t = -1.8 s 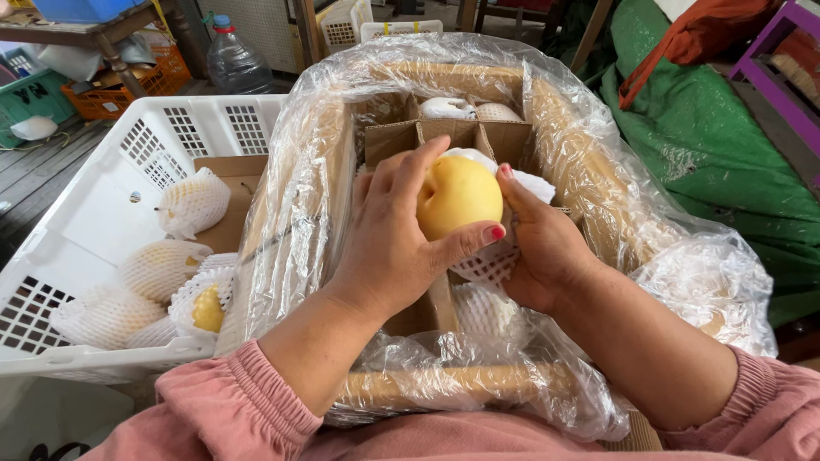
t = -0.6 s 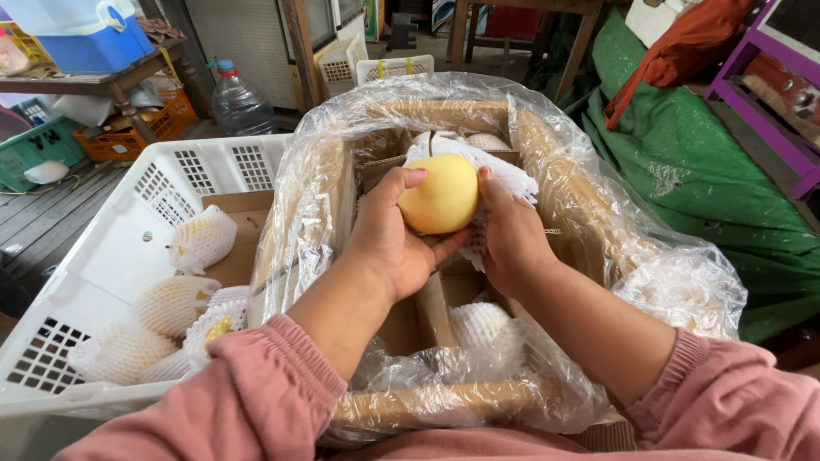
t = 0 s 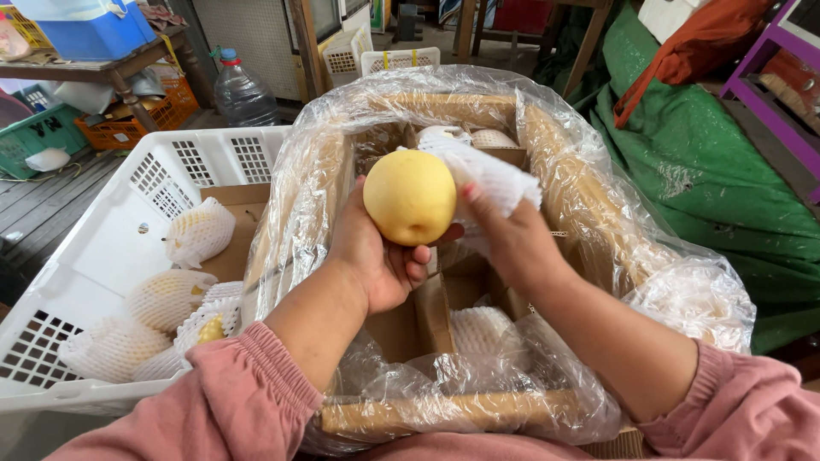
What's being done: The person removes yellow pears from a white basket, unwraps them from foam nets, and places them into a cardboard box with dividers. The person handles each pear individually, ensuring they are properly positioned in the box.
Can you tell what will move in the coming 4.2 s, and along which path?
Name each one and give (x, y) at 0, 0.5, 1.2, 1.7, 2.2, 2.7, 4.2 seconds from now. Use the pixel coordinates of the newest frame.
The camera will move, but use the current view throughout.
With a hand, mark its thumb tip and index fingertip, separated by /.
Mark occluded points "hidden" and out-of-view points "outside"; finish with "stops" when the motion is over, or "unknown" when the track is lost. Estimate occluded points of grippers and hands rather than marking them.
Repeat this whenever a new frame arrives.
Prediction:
yellow pear: (410, 197) (478, 174) (448, 214) (444, 219) (439, 233) (442, 227) (409, 186)
white foam net with tissue: (493, 186) (461, 240) (460, 274) (460, 278) (454, 287) (457, 283) (458, 246)
left hand: (358, 175)/(431, 198) (442, 197)/(439, 260) (455, 235)/(428, 154) (459, 235)/(435, 164) (441, 201)/(431, 186) (437, 227)/(433, 177) (412, 180)/(379, 145)
right hand: (472, 192)/(453, 193) (518, 161)/(459, 190) (471, 185)/(424, 219) (481, 174)/(418, 221) (455, 202)/(419, 223) (470, 185)/(423, 221) (452, 236)/(436, 226)

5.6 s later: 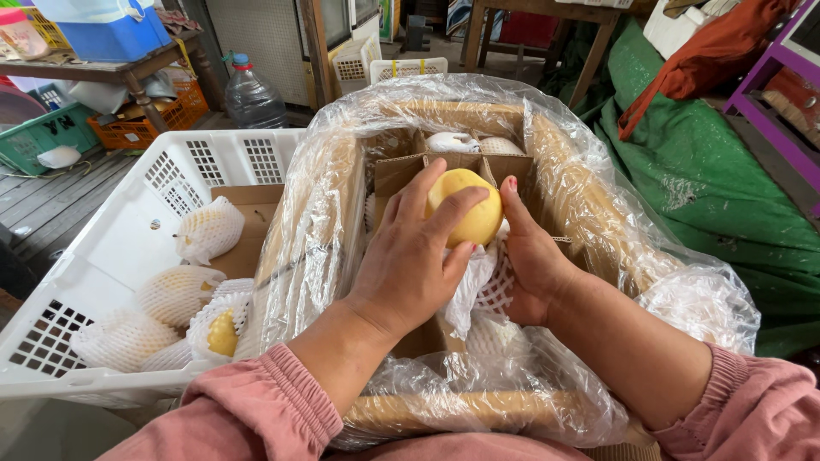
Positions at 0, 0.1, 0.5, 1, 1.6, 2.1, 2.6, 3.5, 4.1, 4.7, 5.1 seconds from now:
yellow pear: (464, 207) (465, 207) (462, 207) (479, 198) (543, 171) (472, 211) (423, 143) (474, 250) (414, 204) (412, 198) (450, 228)
white foam net with tissue: (480, 275) (479, 275) (481, 277) (487, 267) (505, 238) (506, 257) (491, 223) (519, 191) (517, 196) (496, 228) (506, 214)
left hand: (470, 250)/(480, 190) (470, 247)/(480, 194) (462, 251)/(479, 177) (485, 246)/(474, 185) (485, 235)/(465, 171) (494, 259)/(444, 162) (440, 174)/(383, 112) (447, 209)/(469, 221) (349, 171)/(423, 191) (356, 169)/(407, 189) (403, 185)/(454, 236)
right hand: (515, 176)/(437, 212) (516, 179)/(440, 210) (506, 180)/(440, 209) (523, 174)/(451, 200) (586, 158)/(511, 154) (519, 196)/(460, 218) (538, 204)/(500, 200) (513, 193)/(481, 214) (527, 205)/(523, 197) (520, 215)/(483, 215) (502, 218)/(461, 226)

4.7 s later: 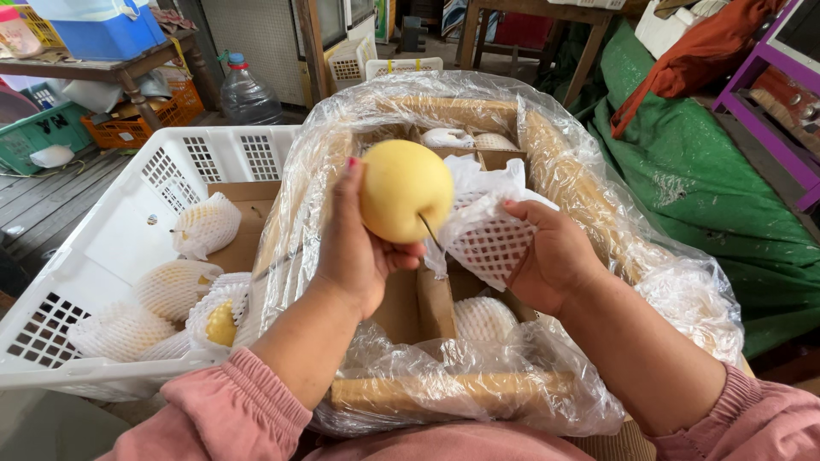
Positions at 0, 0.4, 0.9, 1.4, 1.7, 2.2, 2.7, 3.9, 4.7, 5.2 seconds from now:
yellow pear: (405, 191) (443, 220) (463, 218) (539, 176) (485, 229) (477, 222) (523, 243) (494, 224) (227, 158) (236, 226)
white foam net with tissue: (489, 220) (498, 205) (506, 210) (472, 199) (478, 241) (459, 240) (496, 253) (463, 227) (222, 149) (239, 226)
left hand: (348, 161)/(400, 183) (396, 177)/(447, 229) (431, 197)/(440, 214) (473, 250)/(427, 153) (539, 201)/(500, 114) (426, 80)/(418, 57) (414, 186)/(433, 192) (441, 195)/(398, 214) (168, 125)/(213, 133) (177, 207)/(192, 218)
right hand: (512, 207)/(476, 208) (494, 209)/(454, 218) (475, 221)/(452, 214) (608, 156)/(503, 160) (498, 196)/(448, 215) (531, 189)/(457, 201) (620, 191)/(481, 202) (490, 244)/(507, 188) (422, 351)/(408, 253) (425, 361)/(411, 308)

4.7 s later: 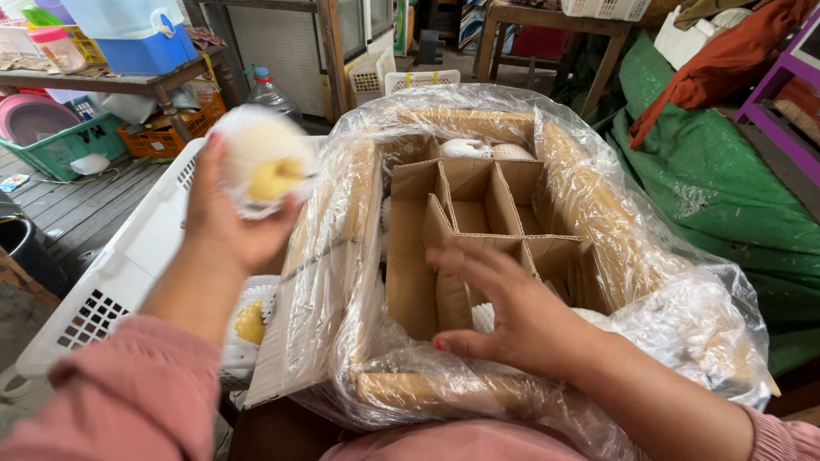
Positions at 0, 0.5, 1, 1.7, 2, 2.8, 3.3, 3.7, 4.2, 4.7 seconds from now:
yellow pear: (263, 164) (264, 230) hidden hidden hidden hidden hidden hidden hidden hidden
white foam net with tissue: (259, 156) (266, 229) hidden hidden hidden hidden hidden hidden hidden hidden
yellow pear with dark stem: (587, 320) (587, 320) (587, 320) hidden hidden (485, 245) (460, 229) (482, 235) (492, 220) (467, 242)
white foam net with tissue: (587, 320) (587, 320) (587, 320) hidden hidden (485, 239) (464, 223) (484, 231) (482, 219) (456, 242)
clear plastic box liner: (685, 318) (685, 318) (640, 286) (706, 316) stops
left hand: (213, 133)/(250, 141) (211, 210)/(223, 221) (478, 271)/(477, 270) (503, 326)/(483, 330) (505, 327)/(485, 330) (446, 206)/(474, 237) (422, 196)/(423, 184) (475, 234)/(438, 192) (417, 214)/(432, 211) (399, 217)/(419, 213)
right hand: (443, 350)/(430, 256) (445, 360)/(432, 310) (553, 173)/(546, 170) (569, 335)/(567, 323) (576, 353)/(576, 333) (491, 271)/(495, 203) (460, 243)/(457, 213) (499, 209)/(462, 218) (484, 237)/(480, 194) (477, 245)/(459, 233)

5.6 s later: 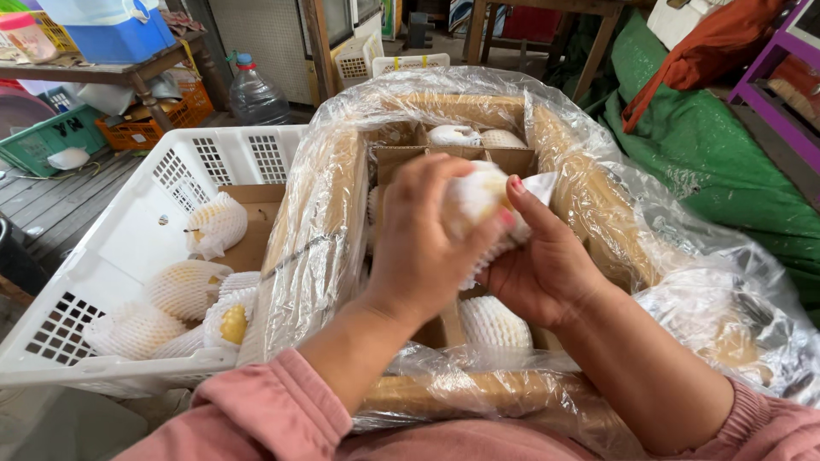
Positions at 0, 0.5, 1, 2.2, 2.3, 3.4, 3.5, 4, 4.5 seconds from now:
yellow pear with dark stem: (477, 211) (457, 228) (457, 229) (487, 214) (488, 213) (519, 192) (511, 197) (476, 234) (514, 195)
white foam net with tissue: (484, 215) (473, 263) (468, 267) (494, 262) (497, 263) (497, 245) (505, 253) (460, 299) (486, 276)
left hand: (495, 217)/(460, 176) (440, 192)/(434, 190) (428, 193)/(426, 204) (466, 245)/(473, 225) (475, 246)/(475, 221) (472, 282)/(462, 288) (469, 268)/(472, 260) (401, 188)/(408, 182) (425, 233)/(428, 237)
right hand: (518, 178)/(469, 188) (477, 226)/(446, 227) (488, 197)/(441, 222) (525, 192)/(469, 206) (525, 186)/(471, 200) (571, 183)/(492, 188) (555, 174)/(480, 184) (516, 190)/(449, 222) (534, 189)/(461, 208)

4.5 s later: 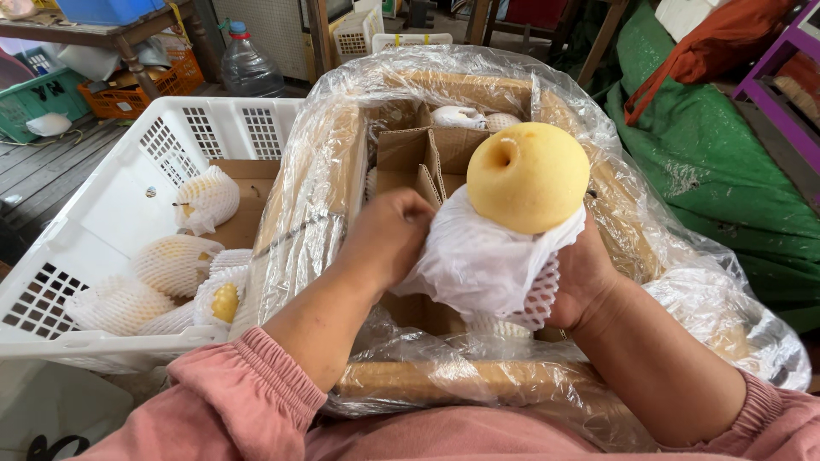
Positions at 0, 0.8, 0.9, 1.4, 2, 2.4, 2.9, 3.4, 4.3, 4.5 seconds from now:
yellow pear with dark stem: (528, 177) (455, 189) (445, 184) (386, 152) (449, 169) (464, 208) (462, 216) (451, 183) (565, 182) (547, 216)
white foam net with tissue: (493, 260) (506, 215) (502, 216) (485, 213) (541, 155) (511, 204) (507, 202) (511, 209) (467, 165) (434, 208)
left hand: (431, 214)/(433, 218) (476, 227)/(442, 132) (466, 214)/(422, 132) (334, 137)/(379, 146) (470, 202)/(417, 119) (489, 227)/(442, 152) (481, 241)/(473, 178) (485, 218)/(432, 134) (431, 197)/(443, 202) (457, 206)/(467, 215)
right hand: (549, 171)/(471, 189) (519, 185)/(468, 197) (520, 190)/(473, 194) (547, 190)/(494, 187) (564, 178)/(537, 163) (526, 193)/(483, 195) (512, 201)/(477, 204) (542, 188)/(499, 182) (650, 166)/(519, 149) (639, 183)/(492, 182)

